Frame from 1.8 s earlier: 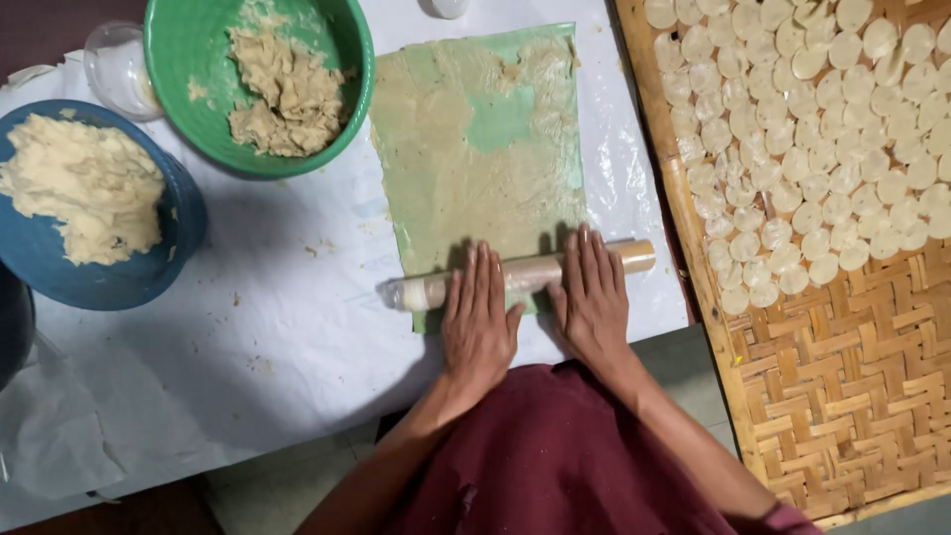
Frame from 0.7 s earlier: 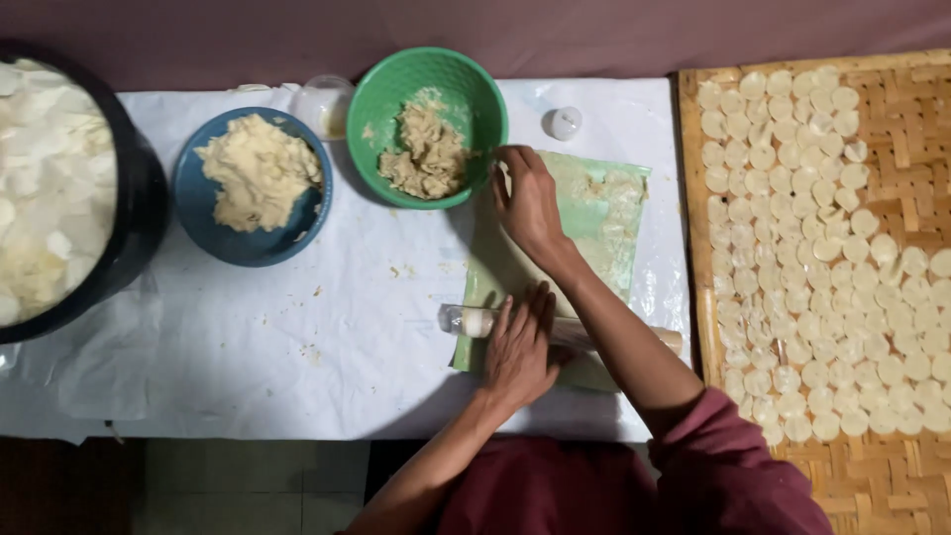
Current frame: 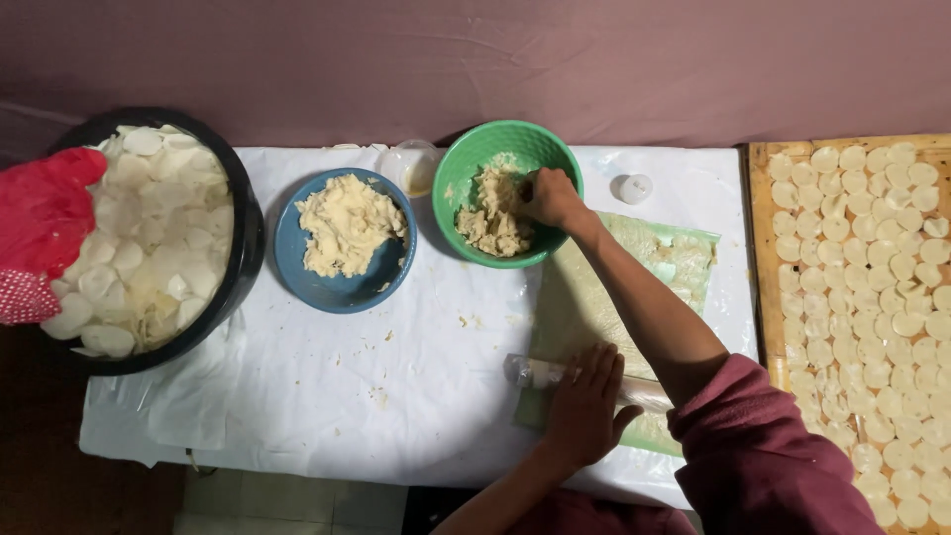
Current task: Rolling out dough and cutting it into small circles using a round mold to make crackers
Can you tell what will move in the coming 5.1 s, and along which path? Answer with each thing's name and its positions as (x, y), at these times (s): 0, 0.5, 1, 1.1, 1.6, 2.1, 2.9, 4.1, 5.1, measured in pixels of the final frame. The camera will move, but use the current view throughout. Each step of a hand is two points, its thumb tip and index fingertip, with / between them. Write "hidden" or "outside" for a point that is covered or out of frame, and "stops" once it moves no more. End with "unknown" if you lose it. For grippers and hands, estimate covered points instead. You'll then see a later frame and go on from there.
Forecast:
plastic-wrapped rolling pin: (609, 385) (608, 386) (619, 386) (619, 392) (620, 397) (627, 393) (622, 387) (574, 388) (590, 372)
small pinch of dough: hidden hidden hidden hidden hidden hidden hidden (625, 316) (651, 345)
left hand: (642, 407)/(619, 354) (641, 402)/(616, 351) (641, 390)/(609, 343) (639, 388)/(606, 345) (624, 414)/(618, 369) (621, 409)/(626, 371) (620, 392)/(628, 376) (580, 404)/(576, 373) (594, 387)/(597, 357)
right hand: (519, 208)/(534, 202) (529, 220)/(519, 205) (505, 219)/(530, 232) (503, 226)/(524, 232) (647, 247)/(646, 232) (623, 289)/(624, 282) (623, 221)/(616, 212) (629, 334)/(638, 313) (668, 368)/(663, 348)

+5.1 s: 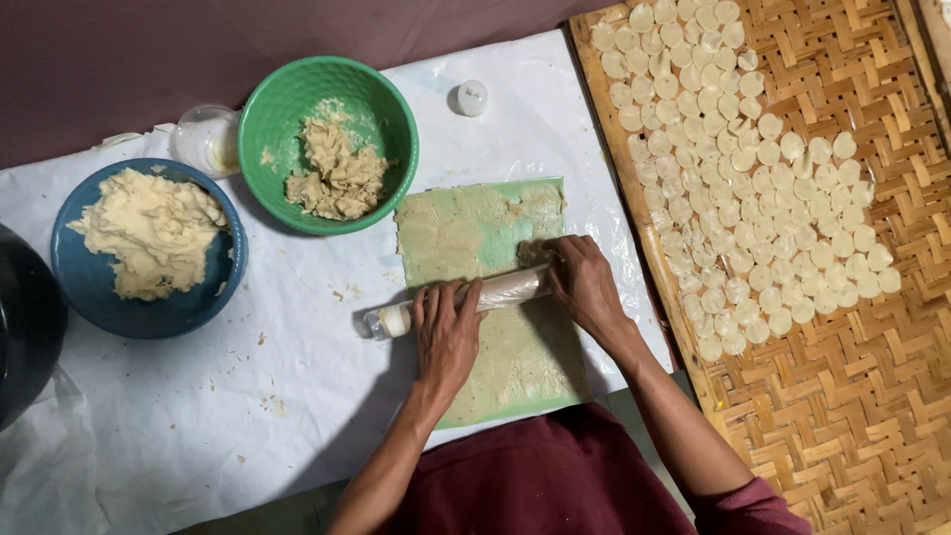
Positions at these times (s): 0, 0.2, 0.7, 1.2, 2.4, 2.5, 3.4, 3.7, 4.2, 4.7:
plastic-wrapped rolling pin: (478, 296) (482, 287) (469, 254) (475, 263) (474, 232) (479, 232) (488, 249) (487, 230) (494, 196) (495, 231)
left hand: (485, 310)/(478, 280) (489, 299)/(481, 269) (509, 223)/(473, 193) (495, 266)/(499, 239) (503, 234)/(481, 196) (506, 236)/(485, 199) (534, 258)/(491, 215) (530, 230)/(486, 187) (500, 190)/(471, 153) (528, 259)/(505, 220)
right hand: (549, 266)/(540, 248) (540, 269)/(542, 248) (526, 202)/(535, 157) (532, 220)/(517, 189) (526, 186)/(532, 143) (528, 188)/(533, 146) (539, 213)/(554, 169) (535, 190)/(551, 145) (517, 122)/(537, 81) (547, 204)/(558, 160)

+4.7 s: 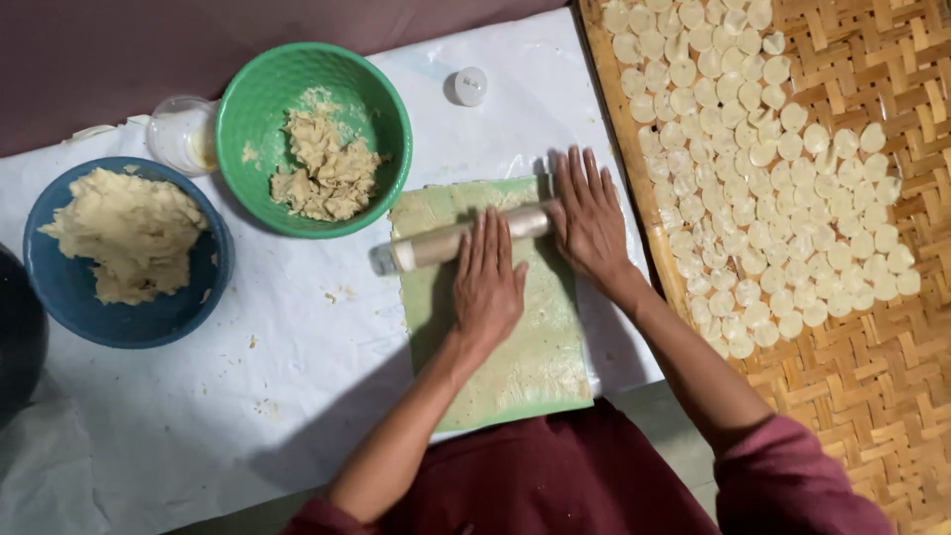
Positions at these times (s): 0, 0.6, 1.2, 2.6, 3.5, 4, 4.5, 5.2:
plastic-wrapped rolling pin: (490, 230) (498, 187) (491, 232) (468, 224) (490, 242) (477, 237) (469, 241) (507, 260)
left hand: (524, 261)/(501, 220) (510, 204)/(494, 169) (496, 240)/(471, 214) (485, 228)/(459, 211) (492, 262)/(476, 229) (482, 264)/(458, 236) (477, 266)/(453, 242) (505, 282)/(493, 251)
right hand: (545, 204)/(559, 157) (575, 218)/(581, 197) (563, 208)/(566, 204) (564, 203)/(565, 190) (587, 225)/(583, 212) (568, 228)/(575, 225) (524, 228)/(539, 223) (580, 248)/(588, 230)

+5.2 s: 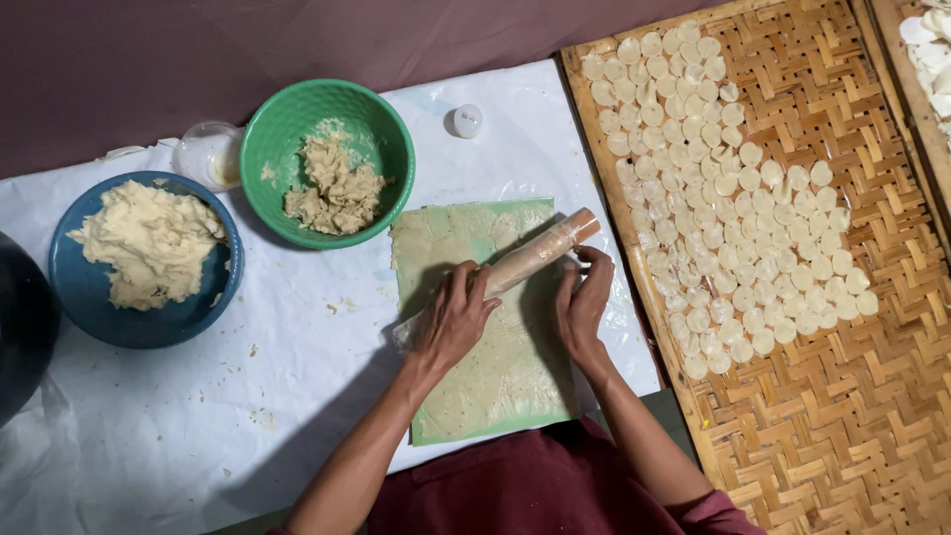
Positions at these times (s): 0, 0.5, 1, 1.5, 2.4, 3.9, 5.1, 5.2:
plastic-wrapped rolling pin: (499, 278) (483, 239) (486, 269) (451, 273) (440, 279) (461, 270) (427, 281) (430, 282)
small pinch of dough: hidden hidden hidden hidden (367, 151) (545, 253) (487, 268) (493, 269)
left hand: (498, 298)/(486, 269) (488, 228)/(456, 198) (495, 278)/(483, 258) (447, 281)/(443, 268) (432, 275)/(408, 249) (464, 293)/(438, 273) (439, 307)/(411, 290) (439, 306)/(411, 291)
right hand: (567, 265)/(574, 247) (507, 212)/(515, 174) (487, 240)/(497, 200) (386, 145)/(381, 145) (376, 158)/(371, 145) (542, 250)/(542, 249) (520, 294)/(487, 257) (518, 293)/(490, 256)

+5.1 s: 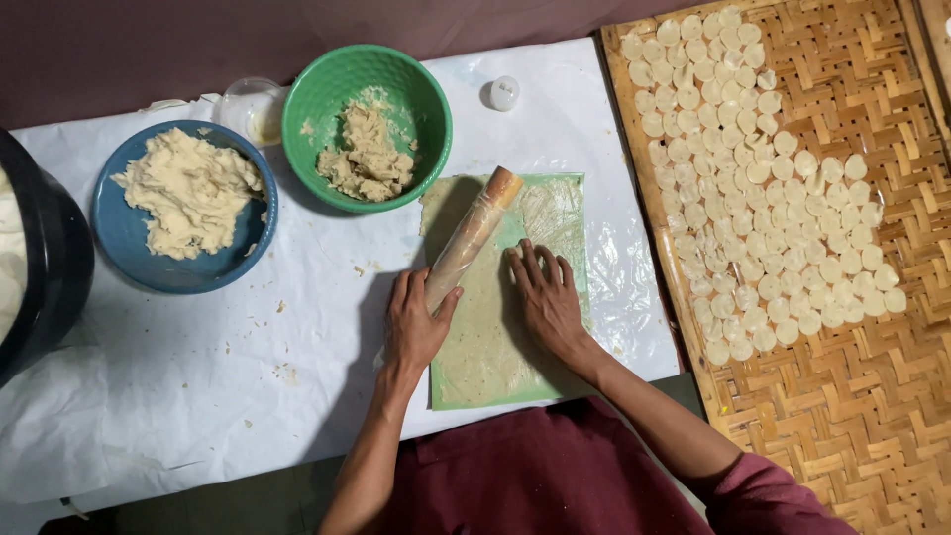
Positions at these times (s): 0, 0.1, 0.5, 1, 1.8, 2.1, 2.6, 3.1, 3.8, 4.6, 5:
plastic-wrapped rolling pin: (450, 267) (453, 269) (456, 269) (473, 265) (491, 281) (489, 269) (492, 277) (491, 253) (488, 237) (474, 213) (478, 212)
left hand: (460, 293)/(433, 275) (460, 293)/(433, 276) (463, 293)/(435, 274) (476, 287)/(454, 263) (498, 294)/(491, 262) (508, 255)/(474, 222) (513, 267)/(481, 232) (508, 259)/(473, 226) (509, 225)/(476, 190) (506, 217)/(482, 205) (511, 218)/(481, 176)
right hand: (540, 287)/(510, 249) (538, 286)/(513, 247) (526, 275)/(509, 264) (525, 256)/(536, 247) (537, 279)/(543, 247) (521, 245)/(534, 207) (522, 259)/(541, 217) (519, 218)/(533, 176) (508, 190)/(520, 150) (422, 138)/(410, 128) (393, 106)/(402, 112)

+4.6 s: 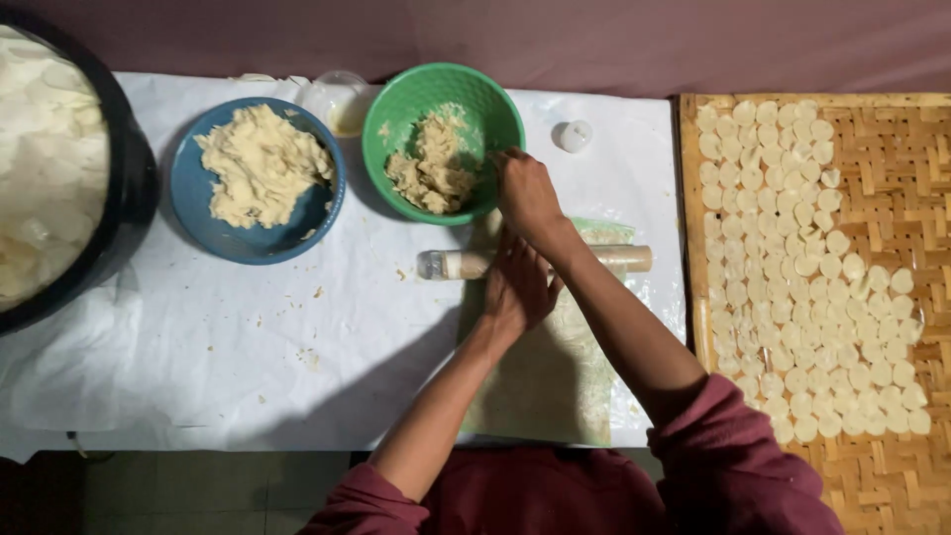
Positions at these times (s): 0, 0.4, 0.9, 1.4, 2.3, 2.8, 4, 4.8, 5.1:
plastic-wrapped rolling pin: (535, 262) (540, 263) (538, 258) (544, 265) (552, 265) (552, 292) (564, 255) (557, 238) (554, 239)
small pinch of dough: hidden hidden hidden (465, 119) (580, 303) hidden hidden hidden hidden
small pinch of dough: hidden hidden hidden hidden hidden hidden hidden (536, 109) (608, 271)
left hand: (567, 274)/(544, 255) (572, 276)/(552, 229) (579, 269)/(554, 225) (579, 268)/(558, 220) (573, 256)/(560, 220) (564, 303)/(573, 271) (582, 261)/(580, 223) (576, 223)/(568, 191) (574, 210)/(572, 188)
right hand: (501, 178)/(492, 166) (478, 139)/(485, 146) (460, 118)/(466, 126) (468, 116)/(467, 112) (576, 309)/(581, 307) (588, 320)/(590, 314) (481, 154)/(486, 146) (542, 114)/(543, 113) (606, 267)/(612, 266)

